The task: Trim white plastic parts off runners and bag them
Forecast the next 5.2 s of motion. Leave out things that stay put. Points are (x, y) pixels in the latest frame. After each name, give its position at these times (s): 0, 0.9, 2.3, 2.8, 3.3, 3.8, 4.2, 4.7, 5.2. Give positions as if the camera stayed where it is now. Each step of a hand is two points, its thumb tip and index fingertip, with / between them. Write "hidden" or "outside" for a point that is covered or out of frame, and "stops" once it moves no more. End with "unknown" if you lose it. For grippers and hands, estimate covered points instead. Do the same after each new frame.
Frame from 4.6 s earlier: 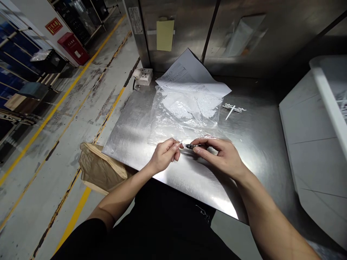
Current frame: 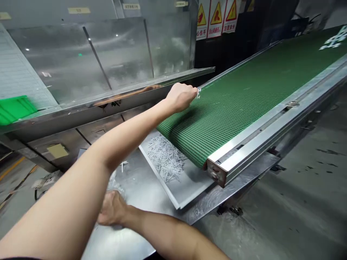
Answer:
small black metal cutter: hidden (94, 209) (95, 216) (86, 221) (88, 222) (92, 213) (93, 214) (93, 218) (94, 218)
white plastic runner: (198, 92) (83, 229) (85, 227) (85, 228) (86, 229) (80, 227) (78, 226) (77, 228) (75, 229)
left hand: (186, 96)/(190, 98) (86, 232)/(93, 232) (87, 232)/(92, 239) (88, 233)/(94, 236) (88, 233)/(93, 237) (83, 233)/(91, 230) (80, 232)/(88, 234) (79, 231)/(85, 240) (78, 231)/(84, 241)
right hand: (87, 213)/(92, 209) (91, 213)/(94, 210) (92, 216)/(95, 217) (86, 222)/(86, 224) (86, 222)/(87, 224) (88, 215)/(93, 215) (91, 214)/(93, 214) (92, 219)/(92, 219) (91, 219)/(94, 219)

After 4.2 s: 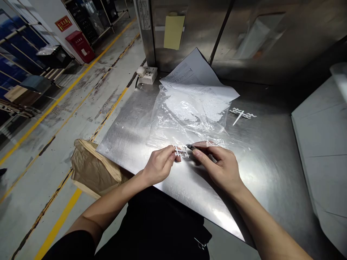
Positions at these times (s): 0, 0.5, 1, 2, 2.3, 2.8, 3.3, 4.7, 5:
small black metal cutter: (192, 148) (192, 152) (193, 154) (207, 145) (206, 144) (208, 144) (209, 144) (213, 136) (216, 139)
white plastic runner: (181, 151) (180, 152) (180, 153) (198, 147) (195, 143) (195, 145) (194, 144) (194, 141) (202, 155)
left hand: (175, 153)/(180, 158) (176, 151)/(176, 160) (176, 152)/(176, 161) (192, 145)/(189, 151) (189, 143)/(188, 150) (190, 145)/(190, 152) (190, 144)/(192, 150) (192, 139)/(190, 147) (199, 156)/(201, 158)
right hand: (193, 149)/(189, 146) (192, 153)/(188, 151) (192, 154)/(190, 152) (205, 144)/(203, 144) (206, 144)/(202, 143) (207, 144)/(202, 143) (208, 145)/(205, 143) (210, 139)/(210, 135) (214, 141)/(214, 136)

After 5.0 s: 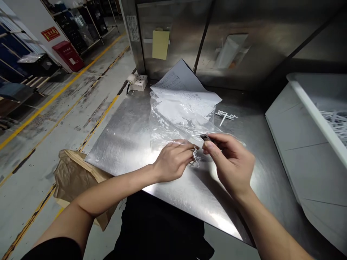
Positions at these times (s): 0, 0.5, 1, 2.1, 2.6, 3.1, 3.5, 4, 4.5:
small black metal cutter: (207, 139) (193, 143) (202, 141) (203, 142) (205, 153) (201, 156) stops
white plastic runner: (195, 156) (180, 127) (193, 138) (185, 144) (187, 150) stops
left hand: (192, 157)/(194, 159) (178, 120)/(183, 127) (189, 138)/(193, 145) (183, 142)/(181, 151) (186, 148)/(182, 158) (187, 149)/(177, 159) (187, 149)/(177, 159) stops
right hand: (204, 141)/(204, 136) (193, 146)/(191, 142) (201, 142)/(198, 138) (204, 146)/(201, 140) (207, 157)/(203, 153) (205, 159)/(199, 154) stops

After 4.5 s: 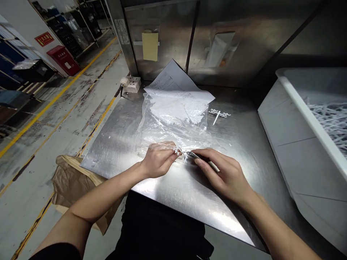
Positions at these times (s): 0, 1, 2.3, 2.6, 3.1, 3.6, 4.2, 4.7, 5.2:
left hand: (179, 153)/(173, 162) (178, 154)/(178, 160) (179, 153)/(182, 155) (179, 153)/(182, 155) (179, 153)/(183, 156) (179, 153)/(184, 156) (176, 152)/(186, 153) (179, 153)/(185, 155) (177, 153)/(184, 156)

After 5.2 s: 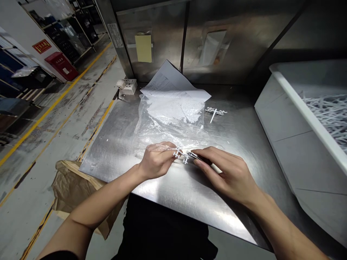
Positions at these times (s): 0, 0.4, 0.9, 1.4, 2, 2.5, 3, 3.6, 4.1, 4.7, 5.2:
small black metal cutter: (194, 156) (193, 155) (193, 155) (194, 154) (199, 152) (195, 155) (194, 154) (191, 158) (190, 158) (194, 163) (193, 162)
white plastic runner: (182, 155) (182, 155) (182, 155) (182, 152) (189, 164) (189, 163) (190, 162) (189, 163) (188, 162) (184, 154) (183, 153)
left hand: (175, 154)/(181, 156) (173, 153)/(181, 155) (175, 154)/(181, 156) (178, 151)/(174, 159) (185, 162)/(186, 163) (186, 162)/(182, 167) (187, 163)/(182, 167) (185, 161)/(182, 165) (185, 160)/(181, 165) (183, 155)/(181, 161) (182, 153)/(182, 159)
right hand: (197, 160)/(190, 154) (197, 160)/(190, 152) (197, 158)/(190, 153) (195, 156)/(190, 153) (201, 154)/(198, 150) (197, 157)/(194, 154) (195, 155)/(192, 156) (193, 159)/(190, 158) (191, 159)/(188, 159) (197, 164)/(195, 165) (195, 164)/(192, 163)

